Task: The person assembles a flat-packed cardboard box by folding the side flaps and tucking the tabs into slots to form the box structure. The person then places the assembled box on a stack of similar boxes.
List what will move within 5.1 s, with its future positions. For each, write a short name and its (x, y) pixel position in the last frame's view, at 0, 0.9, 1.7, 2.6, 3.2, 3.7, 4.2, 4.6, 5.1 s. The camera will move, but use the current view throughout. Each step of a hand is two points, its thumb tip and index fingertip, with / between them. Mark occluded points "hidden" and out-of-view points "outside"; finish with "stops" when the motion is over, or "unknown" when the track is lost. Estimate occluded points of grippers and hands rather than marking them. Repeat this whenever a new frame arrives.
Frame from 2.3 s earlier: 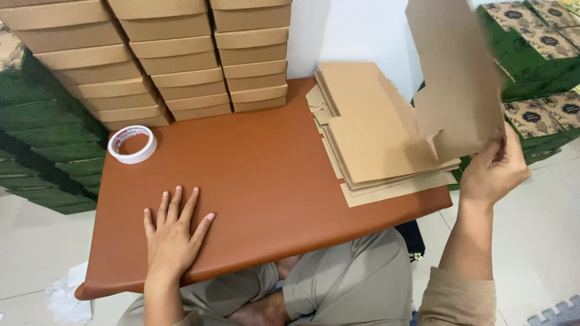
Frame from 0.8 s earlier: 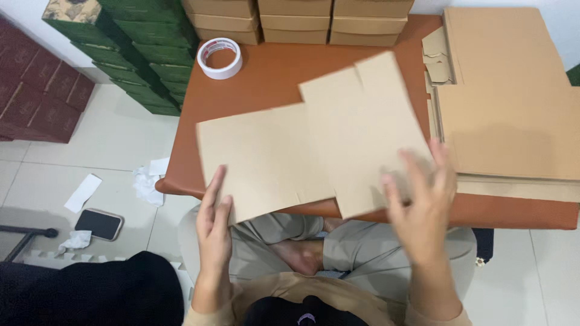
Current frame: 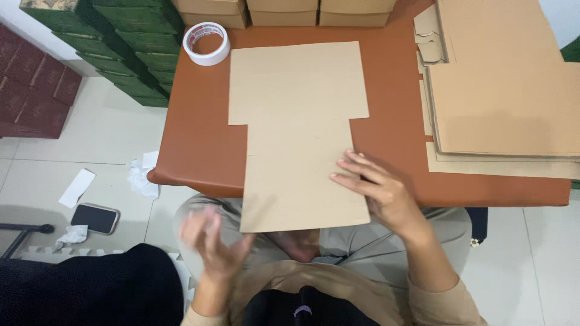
flat die-cut cardboard box blank: (299, 131) (311, 109) (307, 101) (308, 102) (311, 137) (310, 116) (305, 109) (308, 108) (309, 111)
left hand: (253, 230)/(216, 218) (274, 194)/(282, 184) (285, 176)/(275, 176) (274, 192)/(282, 171) (260, 203)/(280, 197) (273, 150)/(262, 160) (272, 153)/(283, 135) (260, 150)/(275, 122) (259, 160)/(277, 127)
right hand: (357, 184)/(334, 177) (340, 202)/(336, 194) (336, 181)/(324, 173) (338, 197)/(333, 176) (372, 206)/(353, 207) (344, 113)/(344, 112) (305, 168)/(313, 136) (259, 187)/(268, 145) (347, 197)/(354, 157)

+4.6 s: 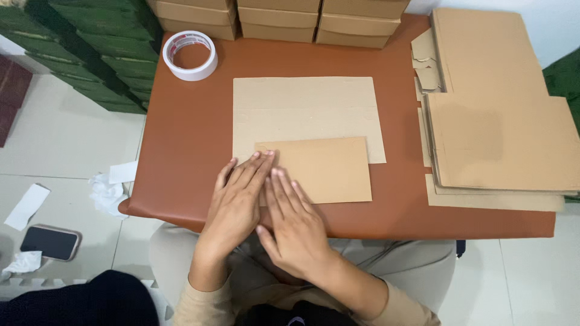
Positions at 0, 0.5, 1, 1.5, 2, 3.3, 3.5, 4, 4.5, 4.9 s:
flat die-cut cardboard box blank: (310, 140) (311, 143) (311, 142) (355, 132) (392, 188) (328, 158) (325, 151) (323, 146) (326, 147) (330, 151)
left hand: (258, 185)/(274, 154) (255, 195)/(275, 159) (303, 208)/(307, 174) (283, 206)/(270, 168) (307, 219)/(303, 157) (275, 234)/(286, 231) (273, 212)/(251, 232) (266, 209)/(281, 191) (275, 228)/(280, 185) (285, 246)/(291, 183)
right hand: (256, 226)/(265, 179) (350, 234)/(357, 192) (334, 117)/(336, 75) (418, 95)/(415, 94) (449, 216)/(462, 219) (372, 226)/(360, 220) (366, 205)/(360, 187) (328, 238)/(341, 198) (283, 244)/(276, 205) (353, 242)/(353, 190)

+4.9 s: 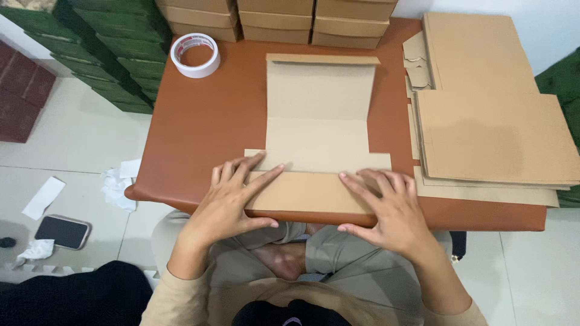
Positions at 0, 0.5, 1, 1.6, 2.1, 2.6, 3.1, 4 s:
flat die-cut cardboard box blank: (319, 140) (318, 166) (315, 148) (311, 149) (312, 145) (306, 140) (308, 145) (314, 158)
left hand: (275, 229)/(282, 169) (249, 214)/(262, 214) (259, 157)/(243, 155) (260, 165)/(279, 140) (247, 168)/(270, 134) (257, 155)/(251, 127) (257, 157)/(253, 128) (262, 180)/(250, 161)
right hand: (342, 229)/(342, 178) (381, 225)/(367, 218) (356, 149)/(355, 130) (290, 208)/(305, 164) (314, 209)/(325, 171) (282, 206)/(280, 165) (309, 145)/(309, 111) (287, 180)/(267, 156)

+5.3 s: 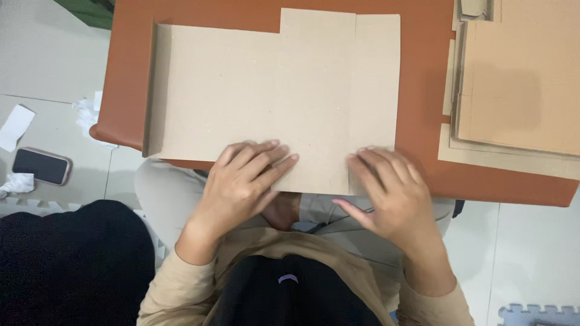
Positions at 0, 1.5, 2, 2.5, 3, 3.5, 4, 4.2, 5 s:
flat die-cut cardboard box blank: (281, 101) (267, 89) (270, 89) (278, 95) (289, 89) (281, 80) (277, 87) (280, 87) (291, 92)
left hand: (281, 172)/(295, 157) (270, 131)/(279, 116) (265, 127)/(284, 115) (344, 177)/(343, 142) (355, 149)/(355, 127) (344, 133)/(362, 123) (345, 131)/(363, 123) (338, 151)/(358, 133) (229, 158)/(240, 139)
right hand: (331, 198)/(352, 161) (279, 161)/(274, 140) (349, 155)/(343, 145) (388, 188)/(369, 159) (384, 133)/(421, 101) (360, 158)/(355, 145) (417, 151)/(399, 147) (412, 152)/(409, 138) (267, 170)/(271, 137)

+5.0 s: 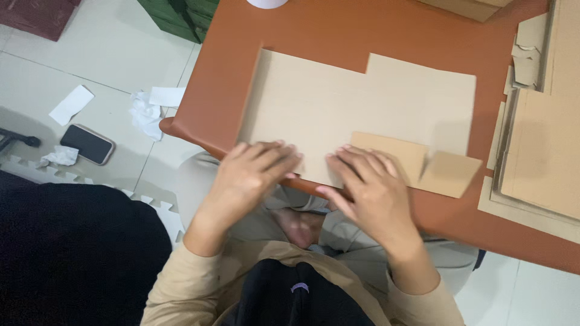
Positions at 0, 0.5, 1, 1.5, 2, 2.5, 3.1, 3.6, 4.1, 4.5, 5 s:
flat die-cut cardboard box blank: (355, 122) (378, 126) (374, 114) (369, 110) (367, 121) (371, 127) (368, 114) (370, 108) (365, 109) (358, 103) (356, 111)
left hand: (284, 170)/(299, 155) (329, 177)/(321, 169) (330, 153)/(338, 150) (321, 142)/(325, 143) (247, 160)/(234, 131) (263, 157)/(262, 154) (263, 146)/(263, 143) (269, 128)/(265, 133) (269, 126)/(260, 127) (265, 123)/(259, 124) (231, 157)/(247, 135)
right hand: (318, 188)/(330, 158) (354, 170)/(350, 168) (370, 174)/(360, 163) (332, 167)/(325, 158) (331, 179)/(328, 159) (300, 179)/(306, 162) (308, 154)/(310, 148) (311, 141)/(315, 139) (332, 174)/(318, 158) (296, 170)/(279, 145) (273, 151)/(264, 118)

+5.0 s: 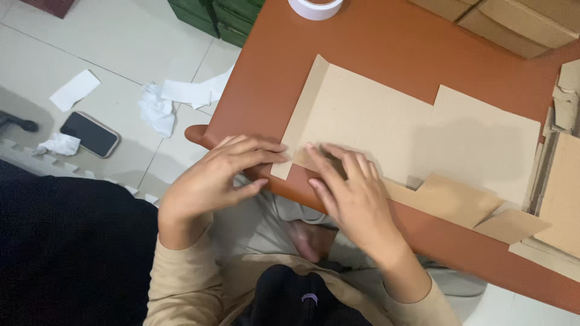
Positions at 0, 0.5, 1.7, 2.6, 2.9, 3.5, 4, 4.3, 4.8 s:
flat die-cut cardboard box blank: (412, 152) (419, 155) (420, 152) (372, 233) (370, 192) (397, 168) (383, 164) (377, 163) (377, 161)
left hand: (267, 183)/(288, 162) (285, 181)/(278, 180) (294, 157)/(291, 142) (251, 202)/(262, 158) (271, 196)/(330, 175) (311, 201)/(361, 179) (401, 247)/(396, 210) (399, 209)/(398, 202) (412, 200)/(417, 184)
right hand: (313, 180)/(309, 146) (333, 176)/(311, 167) (293, 183)/(283, 171) outside/(441, 303) outside (429, 249)/(455, 225) (435, 225)/(441, 230) (439, 211)/(440, 217) (439, 221)/(434, 217)

